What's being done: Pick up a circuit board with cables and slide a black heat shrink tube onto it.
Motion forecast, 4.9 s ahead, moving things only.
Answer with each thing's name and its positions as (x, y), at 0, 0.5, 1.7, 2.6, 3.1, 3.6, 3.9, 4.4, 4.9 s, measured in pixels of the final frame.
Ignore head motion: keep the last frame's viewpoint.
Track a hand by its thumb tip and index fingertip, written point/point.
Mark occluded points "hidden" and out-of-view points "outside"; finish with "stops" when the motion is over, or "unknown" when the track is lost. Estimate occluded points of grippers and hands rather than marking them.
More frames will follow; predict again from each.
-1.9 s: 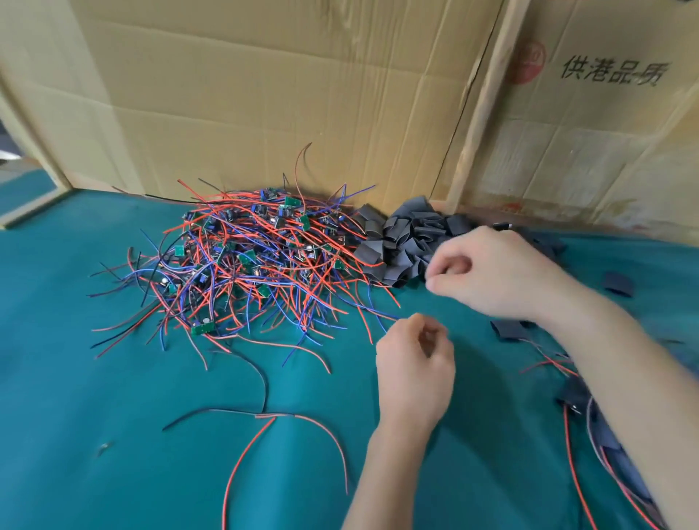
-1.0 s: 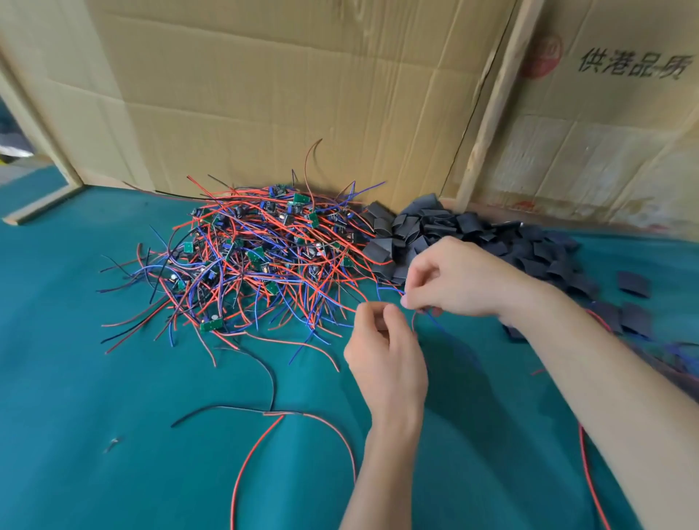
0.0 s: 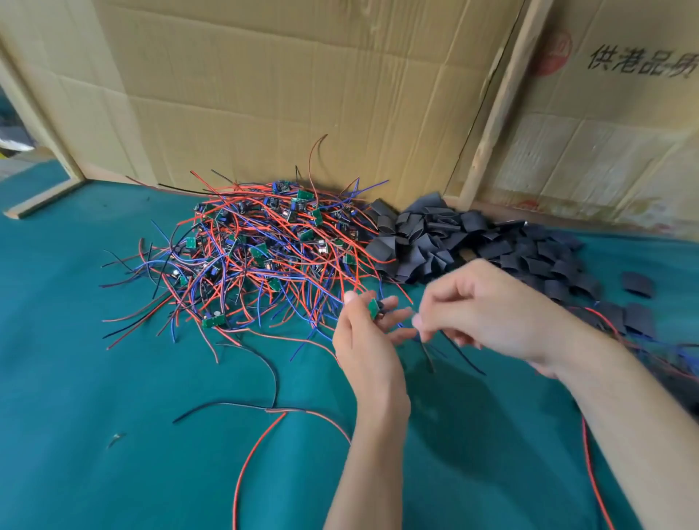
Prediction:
green circuit board with cables: (374, 309) (434, 327) hidden hidden hidden hidden hidden hidden (479, 325)
black heat shrink tube: hidden hidden (482, 330) (528, 311) (562, 295) (542, 293) (489, 303) (483, 315) (496, 310)
left hand: (349, 295)/(379, 297) (433, 326)/(457, 310) (426, 336)/(449, 320) (432, 328)/(453, 329) (432, 332)/(454, 334) (434, 333)/(457, 336) (451, 322)/(472, 318) (462, 337)/(464, 305) (461, 333)/(476, 330)
right hand: (414, 322)/(431, 341) (477, 277)/(479, 288) (471, 327)/(476, 323) (517, 299)/(563, 316) (580, 271)/(577, 288) (559, 271)/(554, 283) (503, 280)/(498, 291) (476, 293)/(497, 302) (491, 291)/(512, 293)

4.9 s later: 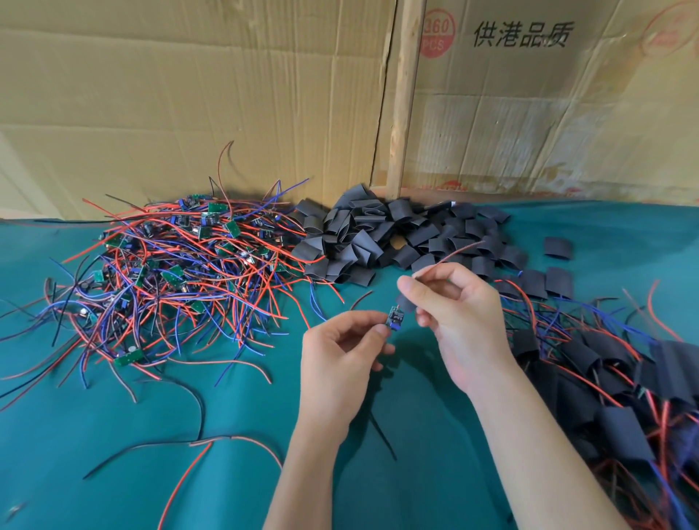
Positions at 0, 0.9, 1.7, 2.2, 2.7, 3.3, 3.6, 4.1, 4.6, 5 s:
green circuit board with cables: (395, 318) (385, 317) (377, 312) (376, 312) hidden hidden hidden hidden hidden hidden
black heat shrink tube: (406, 301) (403, 308) (394, 301) (387, 304) (386, 316) hidden hidden hidden hidden hidden
left hand: (381, 328)/(392, 323) (386, 325)/(381, 319) (369, 313)/(380, 313) (369, 313)/(382, 303) (386, 317)/(384, 318) (361, 327)/(375, 323) (319, 323)/(321, 321) (299, 323)/(287, 324) (276, 332)/(280, 330) (266, 341)/(271, 333)
right hand: (400, 283)/(418, 282) (397, 298)/(409, 285) (397, 302)/(407, 285) (393, 309)/(402, 290) (393, 305)/(386, 294) (555, 313)/(592, 304) (295, 300)/(287, 316) (263, 293)/(261, 280) (233, 286)/(233, 266) (235, 291)/(236, 275)

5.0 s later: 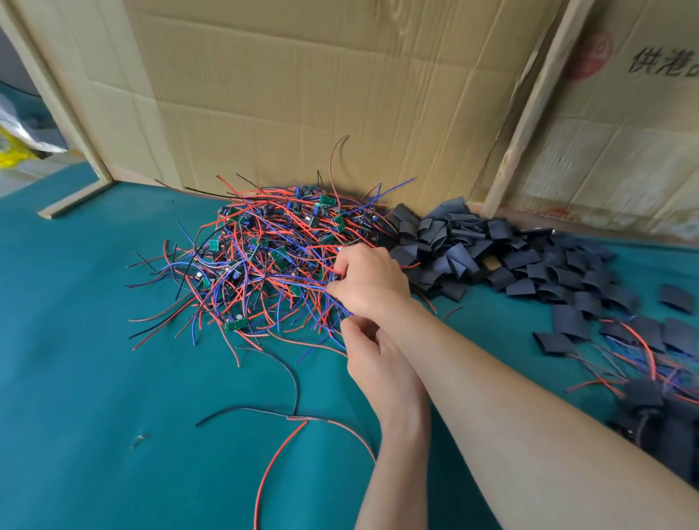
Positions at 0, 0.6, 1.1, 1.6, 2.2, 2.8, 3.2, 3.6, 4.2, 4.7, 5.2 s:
green circuit board with cables: hidden (372, 259) (417, 258) outside (472, 348) (469, 368) (470, 374) (469, 375) (471, 377) stops
black heat shrink tube: (569, 321) (569, 321) (569, 321) (569, 321) (569, 321) (575, 314) (576, 293) (592, 285) (598, 300) (606, 324) (583, 346)
left hand: (363, 334)/(366, 327) (408, 330)/(412, 309) (393, 307)/(421, 328) (416, 312)/(428, 324) (470, 329)/(486, 334) (488, 332)/(501, 345) (488, 339)/(513, 345) (489, 341)/(515, 350) (494, 346)/(521, 361) (499, 361)/(514, 381) (504, 372)/(514, 398)
right hand: (335, 280)/(336, 266) (363, 269)/(370, 258) (405, 268)/(420, 253) outside (551, 319)/(546, 303) (576, 327)/(579, 321) (580, 310)/(588, 305) (594, 304)/(610, 282) (604, 323)/(618, 295) (621, 348)/(615, 306) (615, 364)/(586, 328)

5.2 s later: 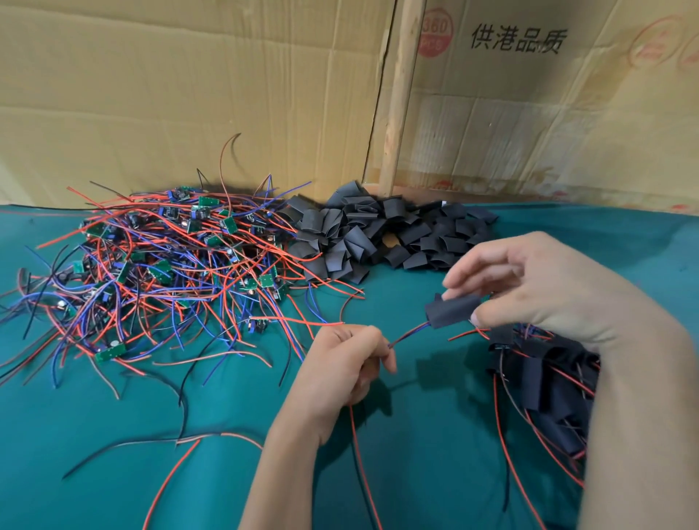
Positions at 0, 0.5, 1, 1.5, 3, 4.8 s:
green circuit board with cables: (359, 363) (358, 365) (351, 354) (343, 338) (371, 309) hidden
black heat shrink tube: (452, 310) (403, 341) (383, 328) (362, 298) (380, 283) hidden
left hand: (385, 349)/(394, 372) (358, 358)/(379, 319) (367, 326)/(402, 322) (351, 316)/(353, 293) (372, 316)/(374, 312) unknown
right hand: (479, 321)/(450, 293) (431, 348)/(389, 312) (412, 337)/(392, 298) (366, 315)/(372, 300) (383, 284)/(379, 285) (278, 302)/(280, 292)

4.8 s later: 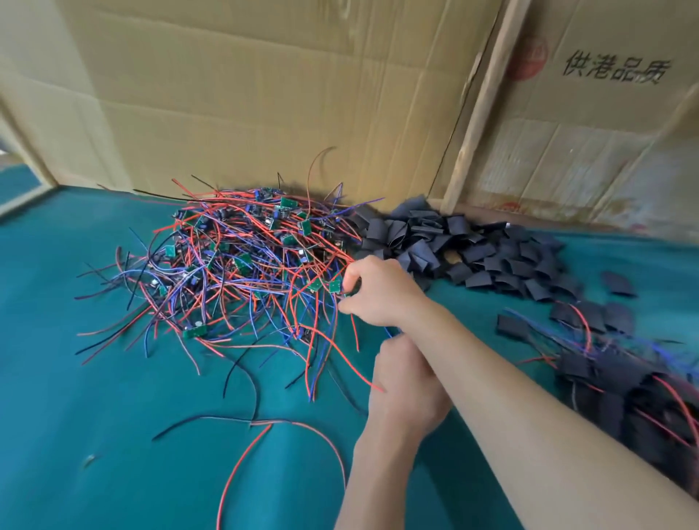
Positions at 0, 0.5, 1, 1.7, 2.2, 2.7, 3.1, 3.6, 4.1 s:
green circuit board with cables: (336, 285) (327, 229) (311, 139) (416, 333) (414, 334) (412, 336) (410, 337) (409, 337) (428, 336)
black heat shrink tube: (513, 327) hidden hidden hidden (508, 321) (443, 345) (458, 346) (531, 265) (538, 278)
right hand: (344, 304)/(346, 295) (342, 268)/(347, 273) (292, 137)/(295, 147) (464, 338)/(450, 326) (510, 326)/(525, 338) (426, 346)/(431, 344) (440, 351)/(441, 345) (514, 268)/(537, 253) (530, 278)/(546, 275)

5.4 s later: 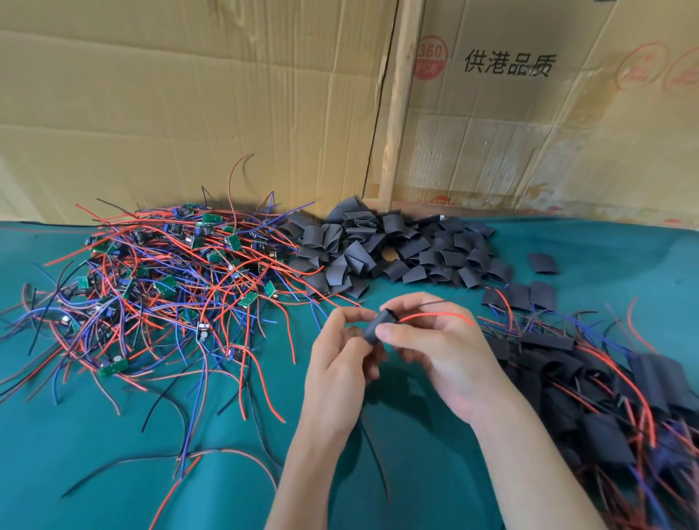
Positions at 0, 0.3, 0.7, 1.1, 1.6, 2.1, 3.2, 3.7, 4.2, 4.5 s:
green circuit board with cables: hidden hidden (383, 365) (380, 358) (389, 333) (388, 330) hidden hidden hidden hidden
black heat shrink tube: (380, 326) (384, 339) (399, 347) (401, 344) (411, 322) (410, 321) (484, 307) hidden hidden hidden
green circuit board with cables: (270, 290) (270, 290) (270, 290) (270, 290) (270, 290) (270, 290) (270, 290) (270, 290) (269, 271) (284, 271)
left hand: (366, 348)/(382, 329) (365, 369)/(384, 325) (379, 380)/(393, 309) (377, 364)/(379, 292) (382, 330)/(388, 331) (383, 334)/(381, 336) (393, 342)/(395, 343) (326, 349)/(329, 337) (280, 333)/(286, 321) (261, 304)/(302, 307)
right hand: (381, 334)/(384, 312) (385, 352)/(380, 327) (406, 361)/(397, 335) (407, 361)/(403, 332) (416, 338)/(415, 310) (409, 341)/(415, 309) (471, 317)/(471, 315) (304, 300)/(288, 297) (262, 285)/(284, 287) (283, 284)/(302, 282)

